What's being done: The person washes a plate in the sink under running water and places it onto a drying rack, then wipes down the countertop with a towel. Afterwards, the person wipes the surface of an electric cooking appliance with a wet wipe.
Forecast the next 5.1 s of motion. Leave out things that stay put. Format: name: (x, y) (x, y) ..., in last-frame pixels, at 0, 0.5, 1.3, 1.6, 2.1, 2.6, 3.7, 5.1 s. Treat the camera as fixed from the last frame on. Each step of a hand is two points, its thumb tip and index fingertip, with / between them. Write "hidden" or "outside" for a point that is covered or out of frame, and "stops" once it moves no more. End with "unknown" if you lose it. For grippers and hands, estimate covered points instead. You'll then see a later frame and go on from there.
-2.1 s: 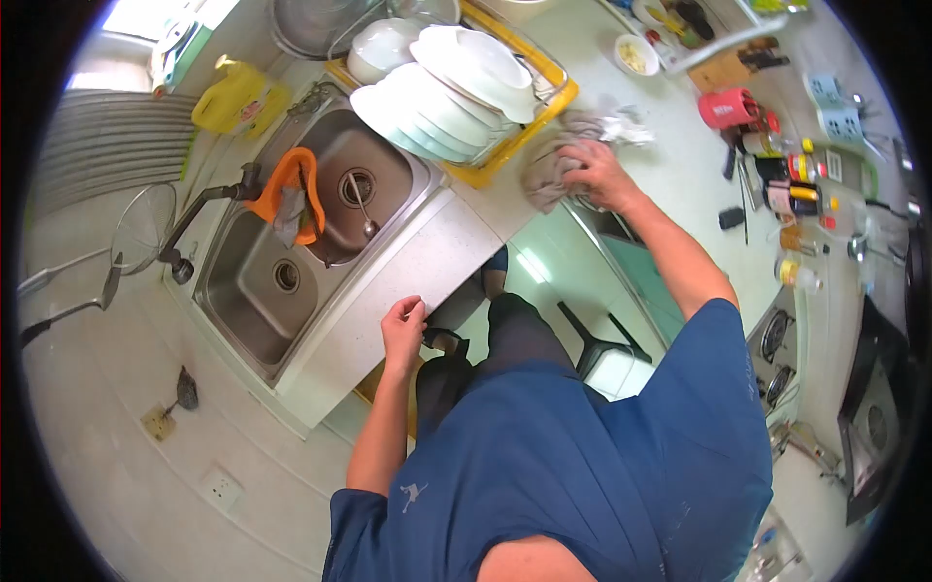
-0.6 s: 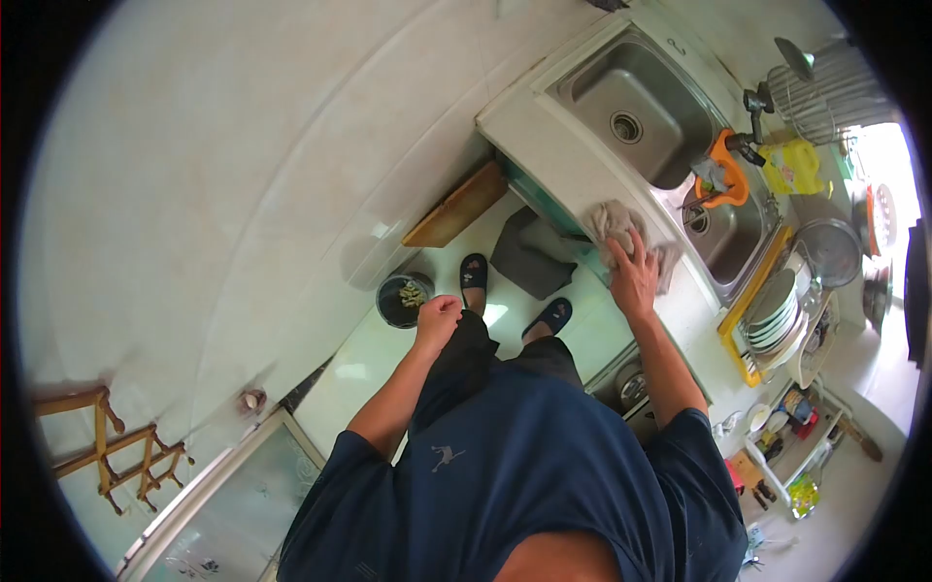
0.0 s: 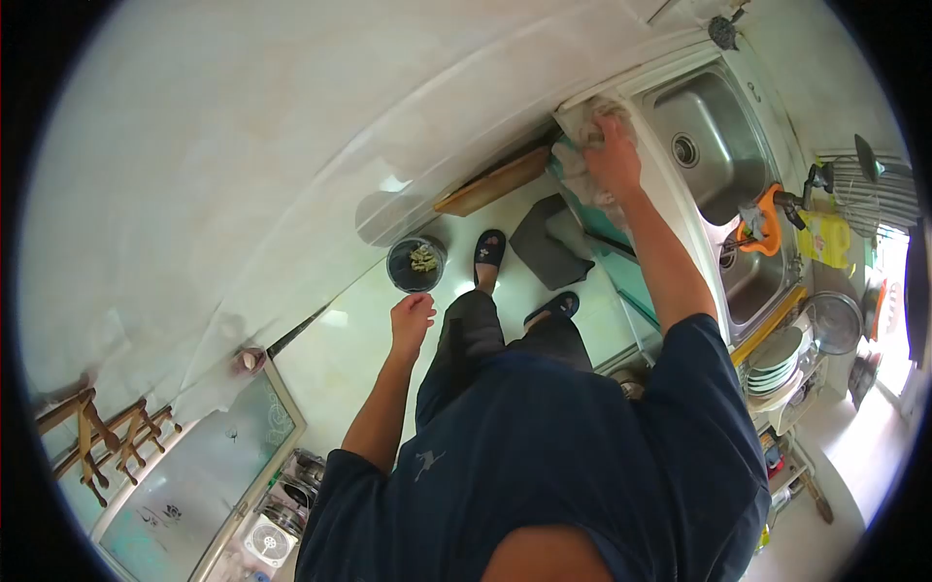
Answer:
grey-beige towel: (591, 138) (668, 287) (699, 371) (687, 302) (696, 351) (641, 205) (694, 404) (683, 279)
left hand: (430, 294)/(432, 292) (472, 280)/(472, 278) (556, 322)/(554, 319) (534, 326)/(531, 322) (522, 315)/(520, 313) (440, 295)/(441, 292) (570, 328)/(565, 324) (409, 383)/(409, 379)
right hand: (592, 149)/(599, 116) (664, 311)/(661, 284) (688, 373)/(704, 362) (673, 316)/(691, 295) (691, 347)/(717, 346) (637, 199)/(657, 175) (689, 412)/(708, 398) (645, 267)/(682, 245)

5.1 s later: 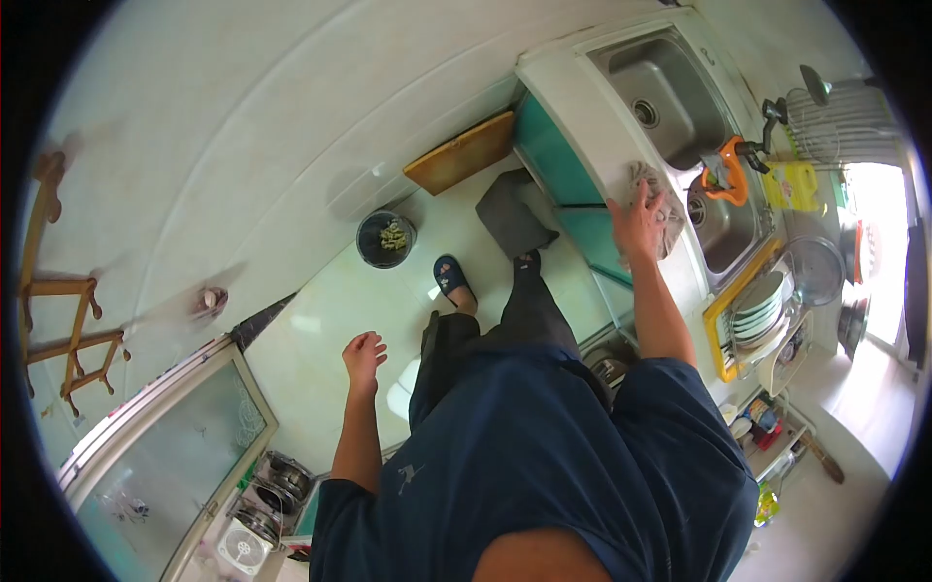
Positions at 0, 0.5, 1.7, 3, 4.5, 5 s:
grey-beige towel: (651, 208) (609, 119) (596, 111) (616, 130) (675, 257) (687, 304)
left hand: (375, 331)/(376, 330) (430, 356)/(432, 355) (448, 359)/(448, 358) (430, 347)/(429, 347) (412, 316)/(408, 313) (448, 276)/(444, 274)
right hand: (611, 199)/(646, 176) (561, 116)/(574, 95) (568, 115)/(571, 96) (603, 139)/(599, 117) (659, 240)/(672, 233) (673, 305)/(690, 292)

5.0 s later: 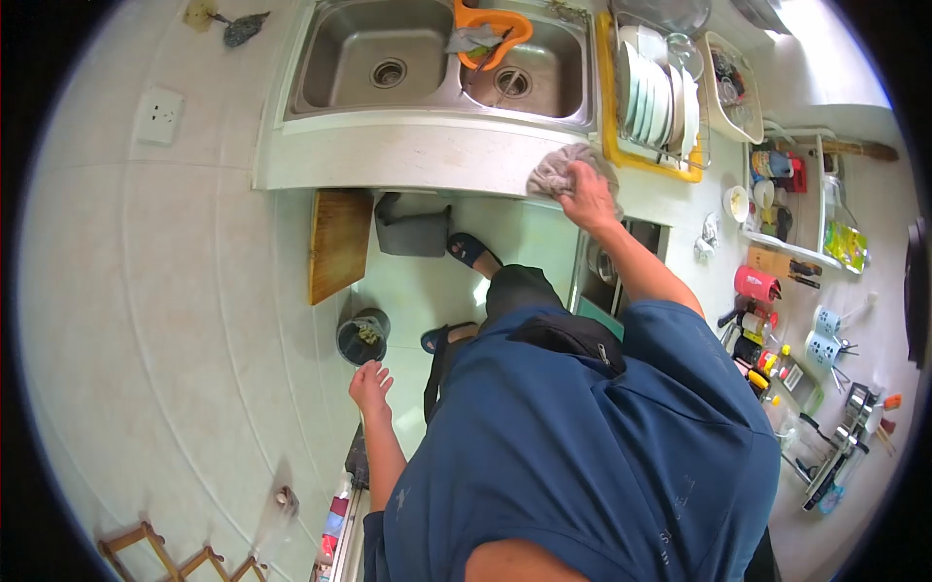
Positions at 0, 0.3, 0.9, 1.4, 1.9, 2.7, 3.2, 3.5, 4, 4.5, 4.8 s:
grey-beige towel: (568, 175) (531, 168) (375, 175) (392, 249) (336, 405) (335, 444) (370, 510) (403, 562) (405, 580) (396, 575) (408, 572)
left hand: (372, 362)/(373, 359) (377, 380)/(377, 376) (402, 407)/(405, 404) (415, 434)/(419, 428) (466, 481)/(469, 475) (479, 470)/(482, 465) (465, 515)/(465, 511) (428, 569)/(428, 563) (428, 579)/(426, 564) outside/(398, 573) (407, 575)/(403, 566)
right hand: (556, 190)/(558, 162) (510, 170)/(521, 140) (378, 188)/(356, 172) (367, 239)/(368, 236) (301, 400)/(311, 400) (302, 449)/(316, 449) (347, 519)/(359, 517) (384, 568)/(394, 567) outside outside/(391, 575) (408, 581)/(397, 574)

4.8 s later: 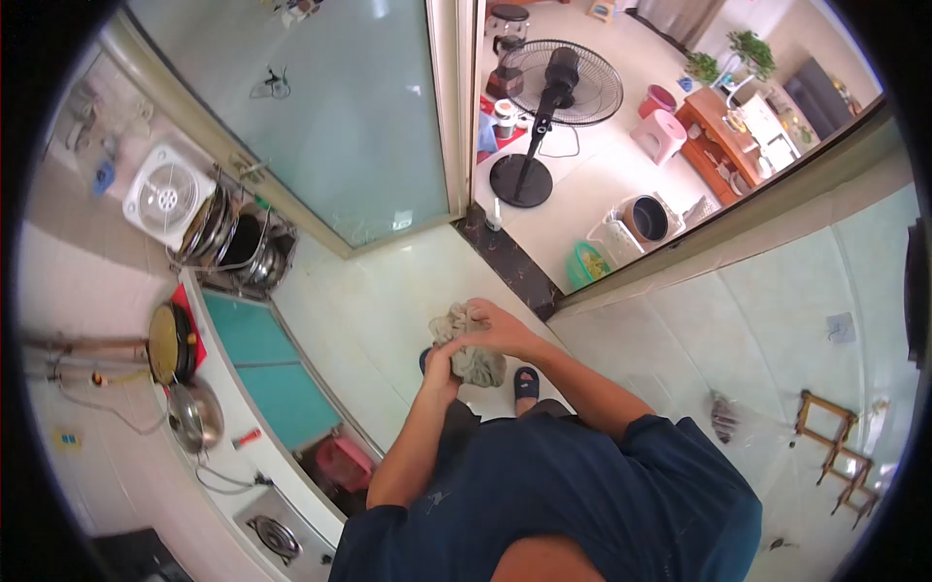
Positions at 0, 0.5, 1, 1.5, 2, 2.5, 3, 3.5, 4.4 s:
grey-beige towel: (469, 346) (447, 271) (499, 207) (564, 168) (594, 184) (616, 168) (628, 155) stops
left hand: (459, 332)/(463, 322) (430, 258)/(451, 254) (497, 192)/(496, 203) (526, 144)/(522, 159) (485, 137)/(484, 145) (478, 127)/(475, 135) (489, 146)/(484, 156) (493, 152)/(490, 162) (500, 159)/(496, 169)
right hand: (463, 342)/(463, 299) (463, 267)/(465, 248) (515, 200)/(512, 194) (577, 169)/(572, 165) (608, 182)/(599, 182) (630, 165)/(618, 165) (633, 148)/(624, 151) (624, 153)/(613, 154) (623, 145)/(613, 147)

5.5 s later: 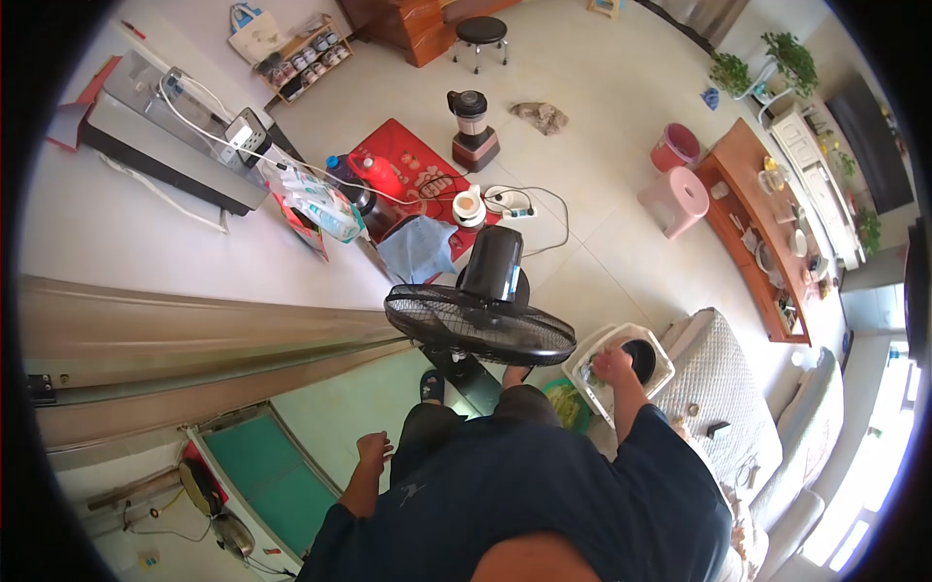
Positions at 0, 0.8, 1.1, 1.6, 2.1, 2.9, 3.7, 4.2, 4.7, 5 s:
left hand: (384, 428)/(386, 430) (356, 408)/(355, 407) (386, 423)/(384, 422) (454, 497)/(454, 490) (461, 513)/(458, 510) (496, 580)/(494, 580) outside outside outside outside
right hand: (604, 341)/(602, 344) (499, 503)/(499, 501) (459, 558)/(461, 552) (367, 573)/(368, 571) (371, 579)/(369, 573) outside outside outside outside outside

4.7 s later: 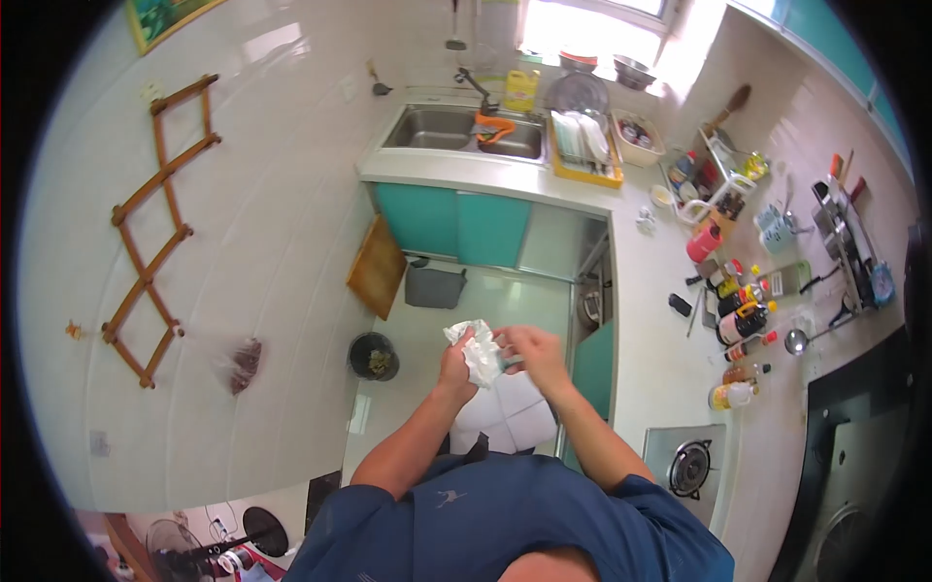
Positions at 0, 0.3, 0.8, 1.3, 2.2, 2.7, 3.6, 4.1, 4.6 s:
white wet wipe: (476, 351) (479, 340) (475, 323) (503, 366) (501, 305) (588, 372) (581, 377) (537, 359) (520, 367)
left hand: (473, 324)/(493, 323) (488, 316)/(502, 336) (478, 297)/(515, 290) (515, 289)/(563, 280) (474, 281)/(506, 265) (598, 375)/(581, 376) (588, 389)/(589, 377) (535, 317)/(565, 334) (509, 331)/(540, 329)
right hand: (508, 328)/(495, 341) (496, 311)/(495, 345) (465, 348)/(481, 283) (585, 268)/(496, 245) (571, 243)/(591, 215) (547, 297)/(546, 307) (525, 370)/(527, 352) (520, 438)/(503, 415) (518, 370)/(522, 339)

